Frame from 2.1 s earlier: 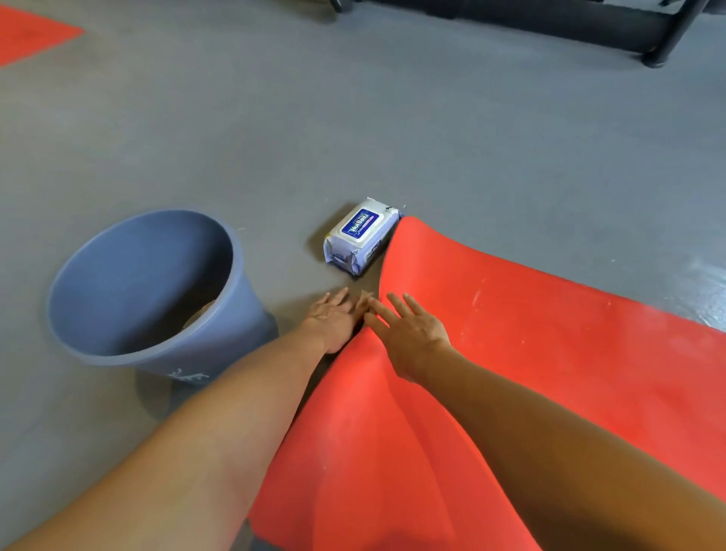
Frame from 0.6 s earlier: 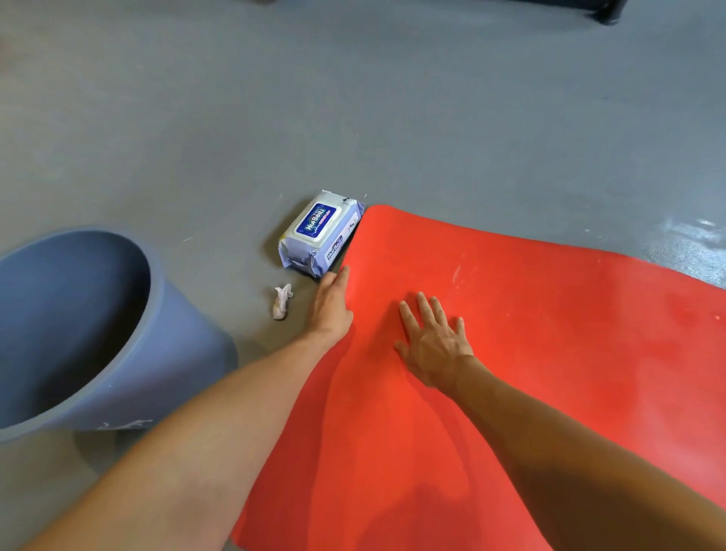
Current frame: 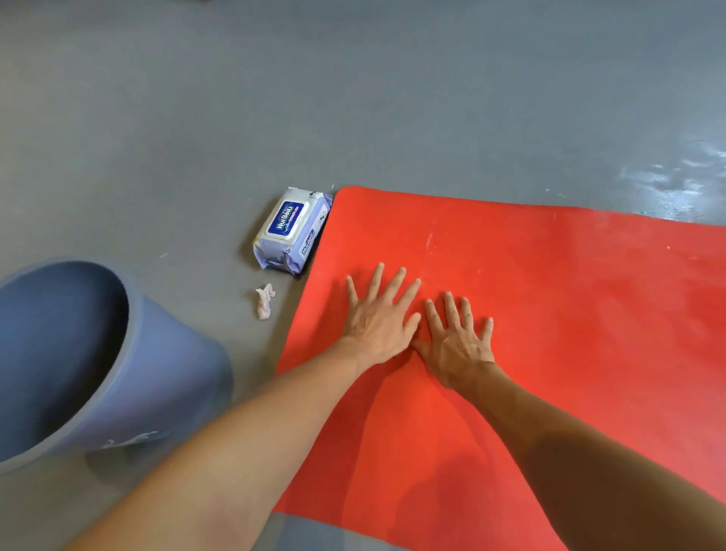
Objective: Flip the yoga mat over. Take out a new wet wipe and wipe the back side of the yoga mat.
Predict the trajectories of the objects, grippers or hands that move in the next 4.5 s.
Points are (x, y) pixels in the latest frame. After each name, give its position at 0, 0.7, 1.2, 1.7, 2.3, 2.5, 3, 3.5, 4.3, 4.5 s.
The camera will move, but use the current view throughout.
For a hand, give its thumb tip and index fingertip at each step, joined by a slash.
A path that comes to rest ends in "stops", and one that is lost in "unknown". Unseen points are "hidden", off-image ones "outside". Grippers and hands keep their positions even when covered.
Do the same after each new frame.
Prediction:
pack of wet wipes: (292, 231) (292, 231) (292, 231) (292, 231) (297, 218) (295, 219) (328, 292) (319, 293) (258, 317) (238, 324)
left hand: (418, 315)/(416, 280) (456, 365)/(445, 318) (389, 304)/(370, 277) (317, 256)/(294, 229) (302, 246)/(262, 210) (295, 250)/(256, 206) (316, 319)/(302, 259) (319, 318)/(296, 279) (259, 321)/(235, 297) (237, 330)/(216, 303)
right hand: (414, 335)/(430, 298) (483, 379)/(501, 335) (439, 297)/(430, 264) (346, 280)/(324, 247) (341, 287)/(321, 259) (344, 282)/(327, 255) (371, 288)/(370, 264) (329, 313)/(329, 262) (291, 324)/(269, 282) (270, 332)/(250, 288)

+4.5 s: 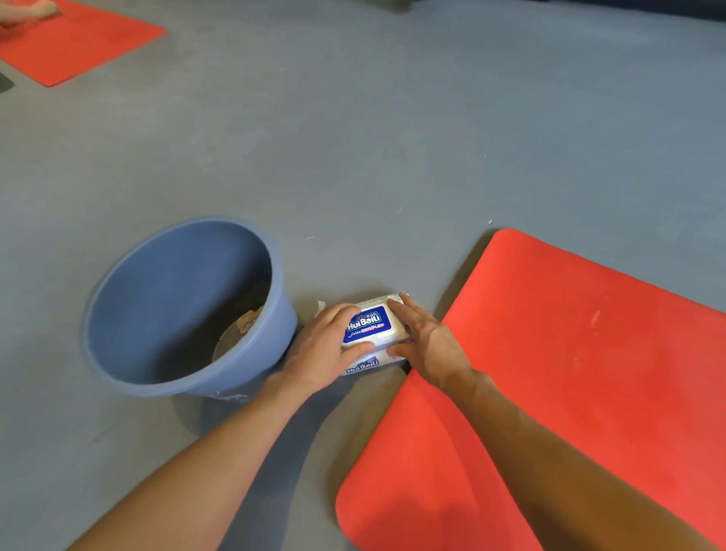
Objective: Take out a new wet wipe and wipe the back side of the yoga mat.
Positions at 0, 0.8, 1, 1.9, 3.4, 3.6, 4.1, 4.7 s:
left hand: (370, 341)/(356, 305) (338, 297)/(341, 282) (350, 329)/(352, 312) (380, 313)/(384, 312) (333, 357)/(344, 340) (334, 354)/(345, 339) (337, 363)/(346, 340) (336, 356)/(344, 340)
right hand: (396, 354)/(390, 302) (408, 341)/(398, 301) (406, 342)/(397, 315) (403, 334)/(397, 311) (378, 316)/(370, 310) (385, 331)/(379, 314) (381, 324)/(381, 323) (382, 328)/(391, 329)

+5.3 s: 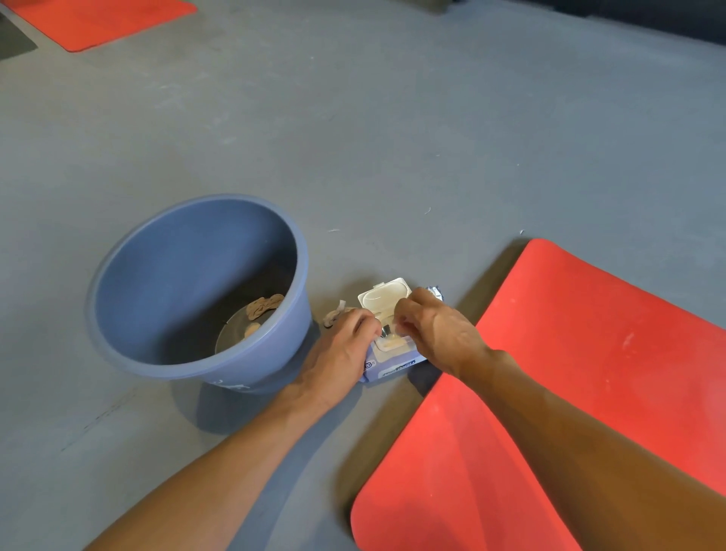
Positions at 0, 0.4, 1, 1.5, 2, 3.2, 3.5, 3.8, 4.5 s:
pack of wet wipes: (398, 337) (398, 337) (397, 337) (399, 336) (400, 331) (397, 323) (415, 266) stops
fresh white wet wipe: hidden (403, 322) (412, 316) (425, 325) (428, 318) hidden hidden (480, 338) (434, 394)
left hand: (356, 363)/(374, 339) (357, 366)/(377, 337) (355, 371)/(379, 340) (384, 336)/(374, 322) (404, 351)/(406, 323) (377, 360)/(398, 320) (406, 296)/(412, 259) (443, 350)/(443, 319) (365, 519)/(398, 445)
right hand: (405, 325)/(402, 321) (405, 328)/(401, 320) (431, 323)/(412, 301) (432, 326)/(438, 352) (451, 332)/(424, 314) (453, 346)/(431, 323) (461, 328)/(451, 296) (481, 342)/(479, 327) (446, 417)/(437, 412)

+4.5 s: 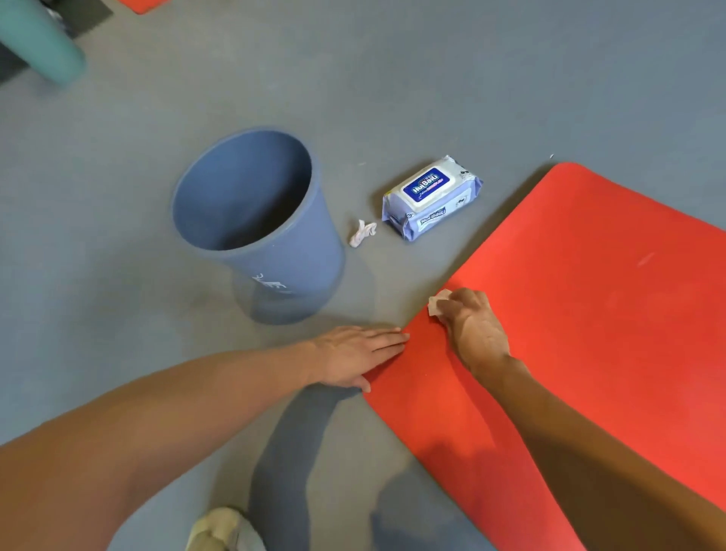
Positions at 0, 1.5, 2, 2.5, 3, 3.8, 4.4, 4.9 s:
fresh white wet wipe: (438, 302) (420, 364) (383, 389) (411, 423) (387, 408) (433, 434) (475, 383) (472, 346)
left hand: (372, 388)/(403, 339) (362, 378)/(377, 359) (376, 377)/(383, 361) (367, 377)/(382, 362) (365, 376)/(384, 360) (368, 373)/(385, 363) (373, 369)/(384, 354) (372, 371)/(385, 356)
right hand: (447, 320)/(440, 317) (433, 365)/(431, 365) (379, 410)/(380, 384) (418, 432)/(407, 433) (390, 414)/(387, 412) (433, 446)/(418, 435) (479, 385)/(468, 387) (480, 354)/(479, 351)

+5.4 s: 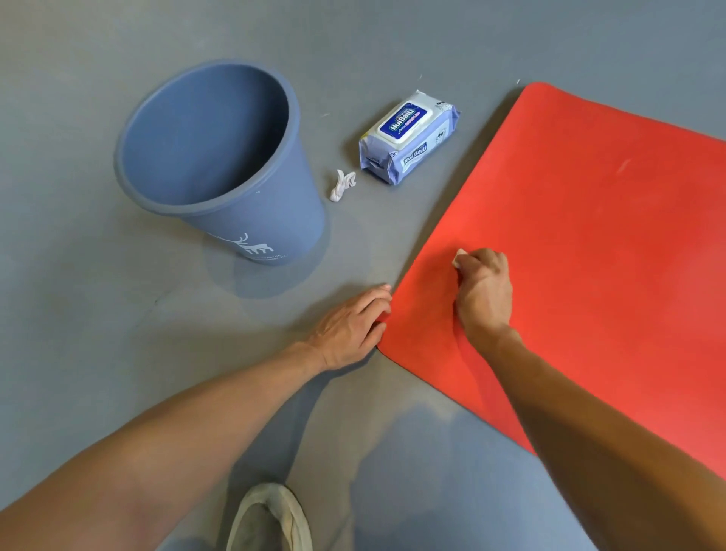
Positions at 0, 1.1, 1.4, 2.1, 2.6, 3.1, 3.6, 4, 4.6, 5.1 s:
fresh white wet wipe: (459, 258) (474, 304) (459, 330) (448, 366) (470, 348) (464, 311) (460, 297) (441, 292) (467, 244) (454, 222)
left hand: (379, 320)/(383, 312) (387, 329)/(400, 313) (396, 336)/(416, 326) (415, 345)/(425, 327) (418, 343)/(427, 327) (429, 325)/(433, 310) (429, 307)/(430, 294) (426, 310)/(428, 294) (423, 307)/(418, 293) (420, 303)/(416, 295)
right hand: (465, 265)/(459, 267) (476, 310)/(474, 312) (463, 338)/(460, 333) (452, 379)/(449, 372) (468, 355)/(467, 350) (465, 322)/(461, 321) (459, 310)/(454, 304) (447, 301)/(437, 298) (474, 250)/(464, 252) (465, 232)/(452, 226)

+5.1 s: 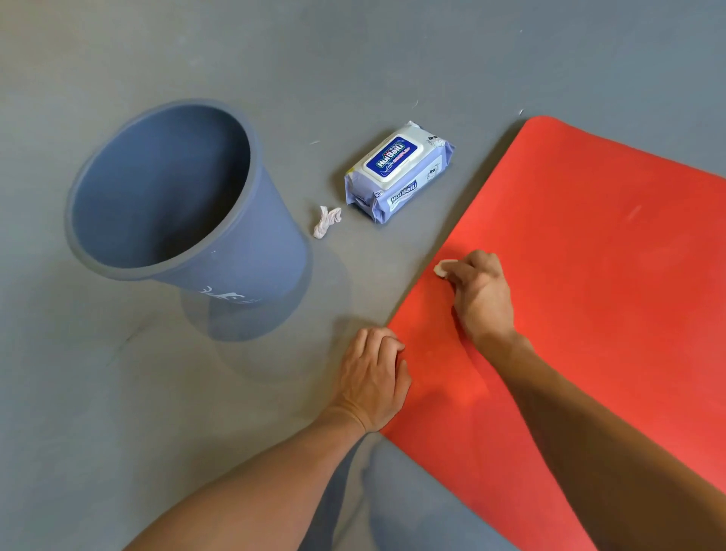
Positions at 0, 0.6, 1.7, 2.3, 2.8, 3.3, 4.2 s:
fresh white wet wipe: (444, 268) (443, 254) (417, 430) (414, 435) (481, 388) (509, 322) (477, 269)
left hand: (401, 359)/(399, 349) (398, 360)/(397, 350) (411, 412)/(421, 373) (409, 403)/(422, 375) (438, 376)/(450, 352) (438, 347)/(441, 322) (437, 348)/(438, 322)
right hand: (455, 279)/(441, 272) (448, 264)/(440, 263) (435, 473)/(419, 427) (424, 452)/(419, 431) (491, 399)/(482, 391) (522, 336)/(507, 322) (488, 275)/(480, 267)

